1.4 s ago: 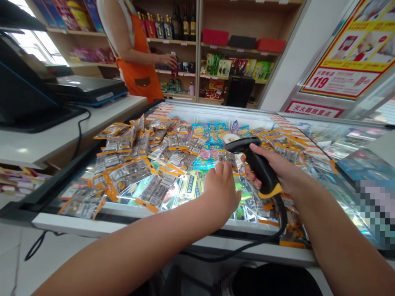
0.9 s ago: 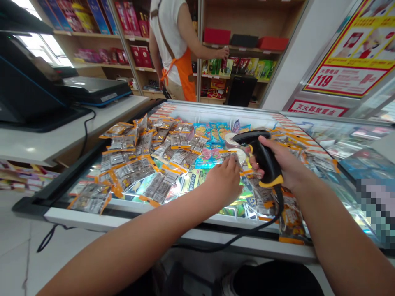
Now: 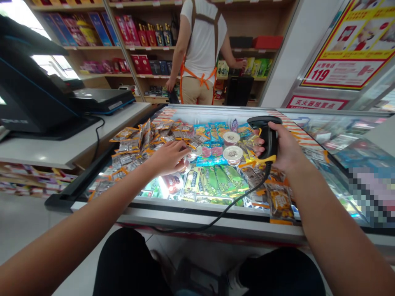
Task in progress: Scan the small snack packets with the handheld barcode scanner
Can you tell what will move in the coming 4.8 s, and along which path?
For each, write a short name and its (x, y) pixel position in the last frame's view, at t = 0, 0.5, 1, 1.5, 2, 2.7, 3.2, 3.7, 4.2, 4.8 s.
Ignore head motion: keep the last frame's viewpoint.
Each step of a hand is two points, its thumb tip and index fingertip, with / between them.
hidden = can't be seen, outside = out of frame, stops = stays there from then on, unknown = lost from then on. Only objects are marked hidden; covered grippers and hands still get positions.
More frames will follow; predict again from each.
black and yellow barcode scanner: (267, 136) (276, 131) (260, 144) (251, 156) (256, 146) (286, 125) (263, 141) (249, 152) (257, 143) (294, 121)
orange-edged clear snack packet: hidden (246, 172) (226, 153) (206, 134) (188, 129) (173, 135) (173, 135) (173, 135) hidden hidden
orange-edged clear snack packet: hidden hidden (254, 189) (254, 189) (254, 189) (255, 189) (225, 148) (218, 145) (186, 124) (168, 135)
left hand: (184, 161)/(192, 155) (252, 174)/(237, 162) (225, 152)/(223, 141) (204, 132)/(204, 120) (184, 129)/(185, 117) (257, 181)/(246, 166) (227, 149)/(222, 139) (220, 142)/(215, 134) (180, 124)/(183, 113) (245, 164)/(250, 151)
right hand: (266, 123)/(257, 132) (282, 113)/(268, 127) (255, 131)/(251, 141) (239, 146)/(240, 158) (249, 135)/(246, 143) (295, 116)/(281, 123) (257, 130)/(254, 138) (238, 142)/(240, 152) (250, 133)/(247, 140) (314, 115)/(302, 113)

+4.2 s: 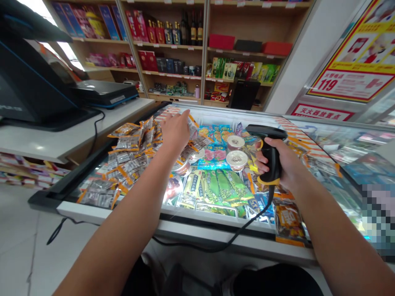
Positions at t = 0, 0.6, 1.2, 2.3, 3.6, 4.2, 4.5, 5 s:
black and yellow barcode scanner: (270, 151) (317, 130) outside (268, 155) (347, 126) (331, 130) (303, 137) (267, 156)
orange-edged clear snack packet: (191, 125) (171, 134) (171, 134) (171, 134) hidden hidden hidden hidden
orange-edged clear snack packet: hidden (266, 182) (266, 182) (224, 141) hidden hidden hidden hidden
orange-edged clear snack packet: hidden hidden hidden hidden (266, 156) (239, 146) (227, 141) (225, 143)
left hand: (185, 124)/(189, 112) (254, 173)/(260, 159) (261, 192)/(269, 177) (228, 145)/(230, 140) (269, 163)/(262, 158) unknown
right hand: (263, 140)/(258, 147) (344, 125)/(327, 121) outside/(350, 125) (261, 145)/(257, 155) (324, 151)/(314, 145) (355, 124)/(328, 130) (305, 130)/(293, 137) (259, 147)/(257, 156)

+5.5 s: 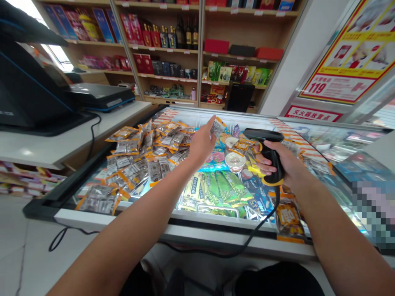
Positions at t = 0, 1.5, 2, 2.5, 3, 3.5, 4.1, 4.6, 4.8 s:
black and yellow barcode scanner: (269, 154) (279, 148) (265, 159) (266, 157) (309, 138) (318, 140) (276, 155) (262, 158) (264, 158)
orange-edged clear snack packet: hidden (232, 130) (218, 131) (220, 127) hidden hidden hidden hidden hidden
orange-edged clear snack packet: hidden hidden hidden hidden hidden (265, 147) (221, 126) (213, 125) (213, 124)
left hand: (213, 135)/(218, 121) (228, 140)/(229, 135) (221, 139)/(215, 137) (217, 136)/(216, 133) (210, 152)/(204, 141) (272, 147)/(253, 144) (220, 127)/(217, 124) (211, 128)/(209, 125) (207, 127)/(208, 120)
right hand: (263, 143)/(259, 150) (275, 140)/(268, 144) (254, 152)/(254, 159) (258, 149)/(257, 155) (309, 131)/(305, 132) (320, 131)/(317, 134) (268, 144)/(266, 151) (253, 151)/(254, 160) (255, 149)/(254, 156)

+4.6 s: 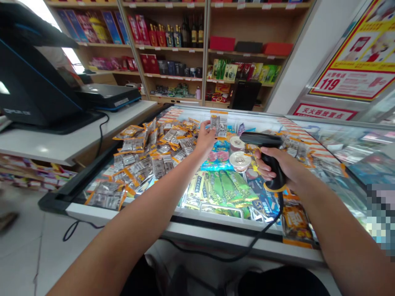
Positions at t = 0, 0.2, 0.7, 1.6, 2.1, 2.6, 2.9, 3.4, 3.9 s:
black and yellow barcode scanner: (270, 158) (271, 158) (282, 150) (295, 148) (277, 161) (278, 162) (280, 163) (287, 153) (347, 131)
orange-edged clear snack packet: (218, 124) (218, 123) (195, 127) hidden hidden hidden hidden hidden hidden
orange-edged clear snack packet: hidden hidden hidden (242, 135) (224, 136) (225, 135) (221, 133) (208, 134) hidden
left hand: (216, 127)/(214, 124) (212, 126)/(213, 118) (193, 127)/(193, 127) (239, 135)/(241, 126) (222, 133)/(222, 126) (221, 131)/(220, 125) (217, 131)/(218, 124) (206, 126)/(214, 124) (225, 141)/(229, 138)
right hand: (259, 150)/(261, 160) (262, 148)/(261, 156) (276, 141)/(272, 145) (289, 138)/(285, 143) (263, 155)/(266, 163) (263, 154)/(268, 165) (264, 155)/(270, 165) (276, 143)/(275, 151) (367, 128)/(350, 127)

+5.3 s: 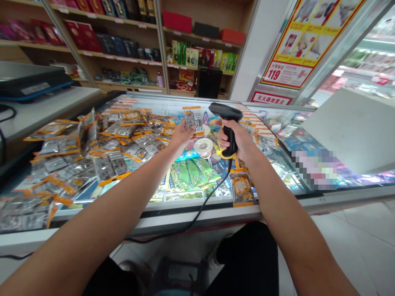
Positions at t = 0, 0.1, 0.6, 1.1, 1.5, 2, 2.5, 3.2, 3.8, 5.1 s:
black and yellow barcode scanner: (228, 128) (227, 131) (226, 135) (222, 141) (230, 132) (265, 112) (267, 110) (256, 114) (233, 132) (223, 143)
orange-edged clear snack packet: (194, 120) (194, 119) (194, 120) (190, 118) (182, 106) hidden hidden hidden hidden hidden
orange-edged clear snack packet: hidden hidden hidden hidden hidden hidden (232, 139) (193, 136) (192, 132) (182, 124)
left hand: (197, 127)/(197, 122) (197, 126)/(197, 122) (197, 128)/(197, 122) (193, 125)/(193, 121) (175, 117)/(182, 109) (184, 126)/(185, 122) (239, 147)/(232, 141) (193, 115)/(193, 123) (178, 115)/(200, 121) (168, 107)/(185, 107)
right hand: (222, 121)/(218, 126) (219, 123)/(217, 128) (217, 128)/(220, 134) (210, 136)/(217, 142) (220, 125)/(221, 130) (265, 105)/(264, 109) (272, 102)/(267, 108) (261, 105)/(256, 110) (226, 121)/(226, 128) (213, 134)/(217, 144)

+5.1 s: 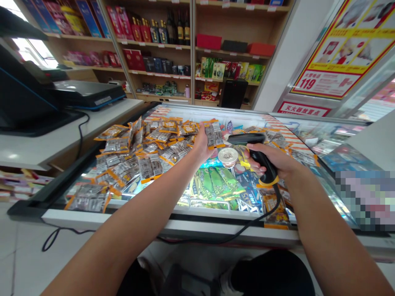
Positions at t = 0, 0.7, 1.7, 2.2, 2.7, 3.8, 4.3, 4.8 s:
black and yellow barcode scanner: (258, 156) (328, 124) (257, 151) (256, 150) (278, 136) (305, 127) (265, 146) (262, 146)
orange-edged clear snack packet: hidden hidden hidden hidden hidden (249, 128) (230, 133) (229, 132)
left hand: (203, 118)/(218, 118) (225, 140)/(226, 134) (234, 143)/(230, 141) (233, 146)/(230, 141) (196, 128)/(192, 124) (248, 138)/(246, 130) (227, 143)/(227, 136) (227, 142)/(226, 136)
right hand: (247, 146)/(250, 156) (279, 159)/(282, 152) (246, 143)/(247, 151) (245, 142)/(248, 152) (273, 128)/(270, 132) (304, 119)/(299, 127) (257, 137)/(256, 144) (253, 137)/(254, 144)

